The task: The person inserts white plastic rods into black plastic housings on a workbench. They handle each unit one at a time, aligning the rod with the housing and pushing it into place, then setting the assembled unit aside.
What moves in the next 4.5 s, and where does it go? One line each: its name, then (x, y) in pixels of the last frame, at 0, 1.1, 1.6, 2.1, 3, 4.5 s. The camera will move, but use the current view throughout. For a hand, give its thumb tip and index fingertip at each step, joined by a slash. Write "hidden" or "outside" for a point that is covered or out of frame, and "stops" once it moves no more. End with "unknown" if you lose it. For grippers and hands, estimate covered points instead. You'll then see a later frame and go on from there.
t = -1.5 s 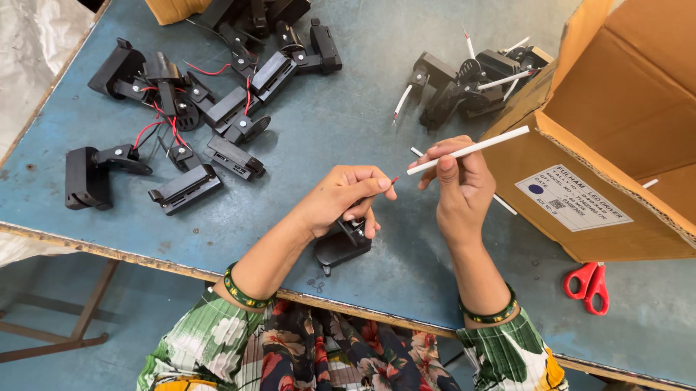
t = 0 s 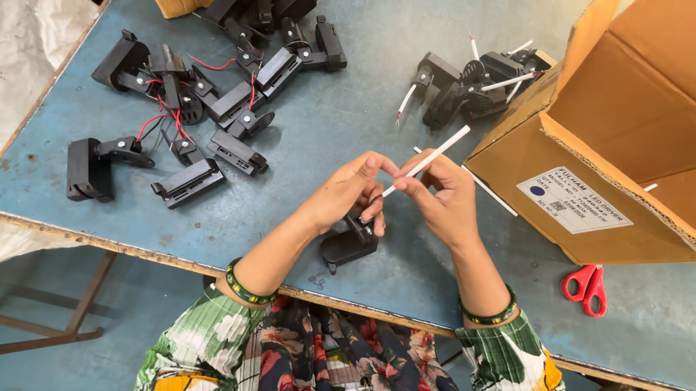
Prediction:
black plastic housing: (349, 244) (350, 242) (346, 242) (346, 242) (345, 243) (424, 120)
white plastic rod: (426, 161) (385, 184) (381, 196) (374, 200) (372, 205) (559, 193)
left hand: (370, 157)/(395, 178) (364, 153)/(394, 163) (363, 152)/(394, 164) (364, 152)/(392, 164) (363, 151)/(391, 165) (297, 109)/(313, 101)
right hand: (398, 179)/(401, 177) (370, 207)/(368, 191) (378, 210)/(371, 199) (379, 218)/(374, 195) (367, 217)/(381, 216) (433, 142)/(458, 117)

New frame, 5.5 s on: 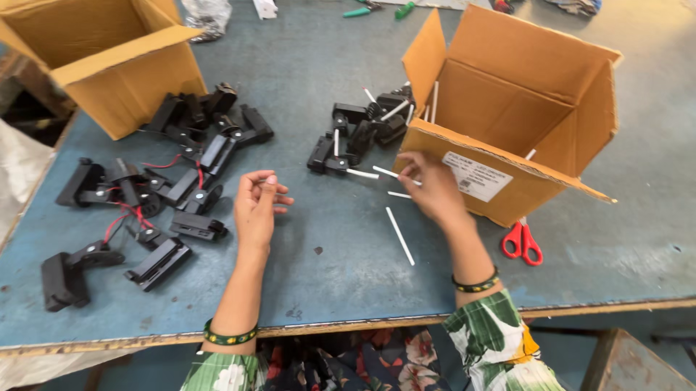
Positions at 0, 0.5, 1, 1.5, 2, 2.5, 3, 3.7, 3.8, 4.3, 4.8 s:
black plastic housing: (252, 126) (252, 126) (252, 126) (252, 126) (252, 126) (252, 126) (256, 127) (220, 141) (220, 155) (286, 201) (257, 216)
white plastic rod: (400, 194) (403, 194) (378, 217) (359, 214) (354, 217) (354, 207) (329, 232) (331, 228) (335, 217) (351, 202) (340, 228)
white plastic rod: (394, 175) (400, 189) (383, 217) (357, 211) (355, 208) (352, 204) (380, 199) stops
white plastic rod: (400, 236) (400, 236) (400, 236) (400, 236) (377, 221) (357, 208) (371, 213) stops
left hand: (272, 177)/(273, 175) (289, 182)/(289, 178) (294, 184)/(294, 180) (295, 186)/(295, 184) (299, 192)/(299, 187) (302, 191)/(303, 187) (284, 128)/(267, 97) (228, 143)/(210, 128) (226, 154)/(221, 146) (307, 202)/(284, 184) (260, 218)/(266, 201)
right hand: (401, 180)/(400, 159) (418, 199)/(411, 191) (379, 233)/(382, 212) (366, 229)/(359, 210) (367, 222)/(351, 215) (362, 206)/(353, 197) (339, 240)/(334, 235) (337, 237)/(332, 235) (339, 227)/(334, 231) (345, 214)/(332, 214) (338, 237)/(330, 248)

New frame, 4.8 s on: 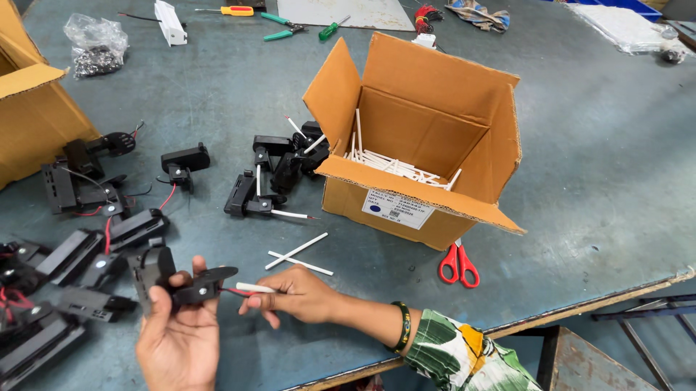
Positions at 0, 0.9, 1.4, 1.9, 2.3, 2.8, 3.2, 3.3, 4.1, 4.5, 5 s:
black plastic housing: (165, 278) (172, 296) (165, 297) (163, 303) (159, 302) (153, 306) (153, 307) (153, 307) (146, 305) (152, 298) (171, 296)
white plastic rod: (257, 288) (262, 320) (254, 325) (253, 315) (253, 326) (258, 309) (256, 333) (256, 332) (264, 310) (266, 297) (282, 270)
left hand: (152, 293)/(162, 268) (173, 305)/(163, 282) (165, 308)/(162, 289) (161, 310)/(164, 295) (153, 314)/(158, 299) (146, 317)/(156, 302) (141, 321)/(156, 305) (141, 321)/(157, 305) (132, 318)/(145, 296) (151, 309)/(143, 292) (264, 292)/(252, 262)
right hand: (252, 301)/(247, 312) (252, 314)/(244, 305) (254, 316)/(233, 302) (263, 313)/(237, 300) (255, 323)/(233, 311) (262, 314)/(237, 300) (260, 329)/(239, 319) (260, 329)/(239, 319) (272, 307)/(245, 304) (275, 300)/(247, 299) (266, 278)/(263, 270)

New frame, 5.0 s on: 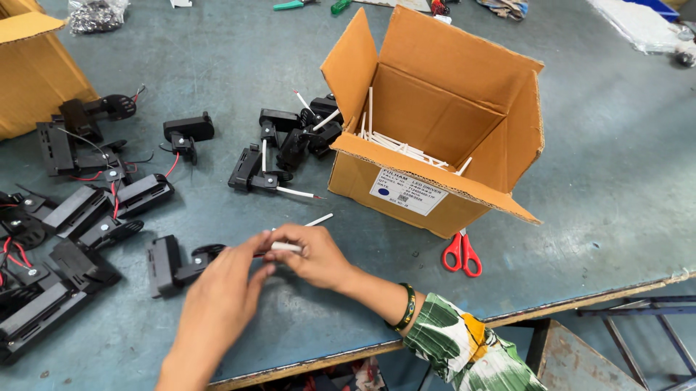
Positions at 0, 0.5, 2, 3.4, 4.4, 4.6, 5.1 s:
black plastic housing: (174, 266) (177, 256) (175, 254) (157, 272) stops
white plastic rod: (287, 248) (294, 243) (310, 207) (303, 208) (301, 215) stops
left hand: (269, 269)/(259, 237) (256, 264)/(262, 256) (252, 250)/(256, 243) (244, 247)/(246, 238) (241, 240)/(243, 236) stops
right hand: (271, 255)/(268, 246) (275, 255)/(277, 246) (301, 223)/(288, 209) (303, 209)/(293, 209) (292, 217)/(296, 217) (292, 219)/(296, 222) (294, 213)/(300, 223)

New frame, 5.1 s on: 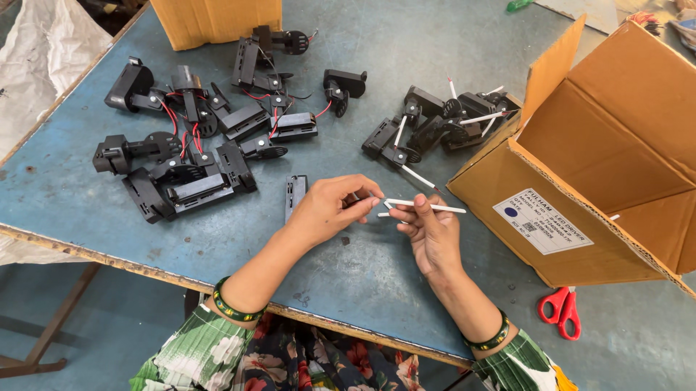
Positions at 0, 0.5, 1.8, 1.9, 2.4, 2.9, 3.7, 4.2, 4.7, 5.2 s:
black plastic housing: (297, 198) (296, 197) (304, 189) (305, 188) (308, 189) (313, 189) (310, 185) (337, 196) (344, 212) (352, 212)
white plastic rod: (426, 205) (422, 205) (420, 208) (421, 209) (418, 210) (415, 216) (402, 225) (405, 228) (403, 230) (421, 235)
left hand: (375, 202)/(377, 195) (374, 204)/(377, 197) (373, 202)/(376, 194) (373, 202)/(375, 195) (367, 207)/(363, 198) (378, 213)/(377, 189) (352, 216)/(356, 205) (361, 233)/(361, 217) (348, 239)/(360, 198) (364, 230)/(363, 197)
right hand: (422, 196)/(421, 208) (422, 197)/(415, 205) (414, 203)/(413, 209) (413, 205)/(415, 207) (406, 211)/(410, 210) (400, 214)/(406, 217) (386, 224)/(380, 215) (381, 228)/(382, 223) (379, 231)/(381, 227) (386, 228)/(385, 219)

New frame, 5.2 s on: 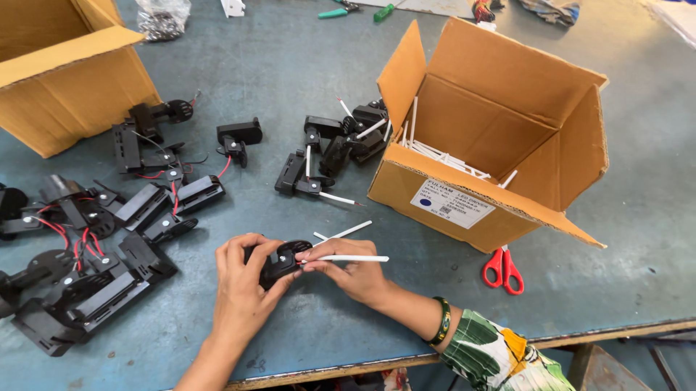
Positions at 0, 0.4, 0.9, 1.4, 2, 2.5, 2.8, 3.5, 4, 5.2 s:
white plastic rod: (346, 258) (347, 270) (335, 265) (336, 264) (334, 244) (342, 261) (348, 260) (337, 262) (328, 252) (323, 256)
left hand: (292, 274)/(279, 244) (291, 273)/(276, 245) (286, 272)/(269, 243) (285, 271)/(269, 243) (285, 277)/(272, 243) (287, 281)/(271, 250) (288, 288)/(273, 256) (294, 288)/(283, 255) (294, 282)/(277, 250) (294, 282)/(277, 250)
right hand: (310, 265)/(307, 257) (306, 274)/(307, 264) (318, 271)/(307, 257) (324, 265)/(308, 260) (329, 246)/(311, 253) (320, 262)/(311, 257) (316, 267)/(319, 263) (317, 269)/(317, 266) (325, 255)/(322, 252) (325, 257)/(322, 254)

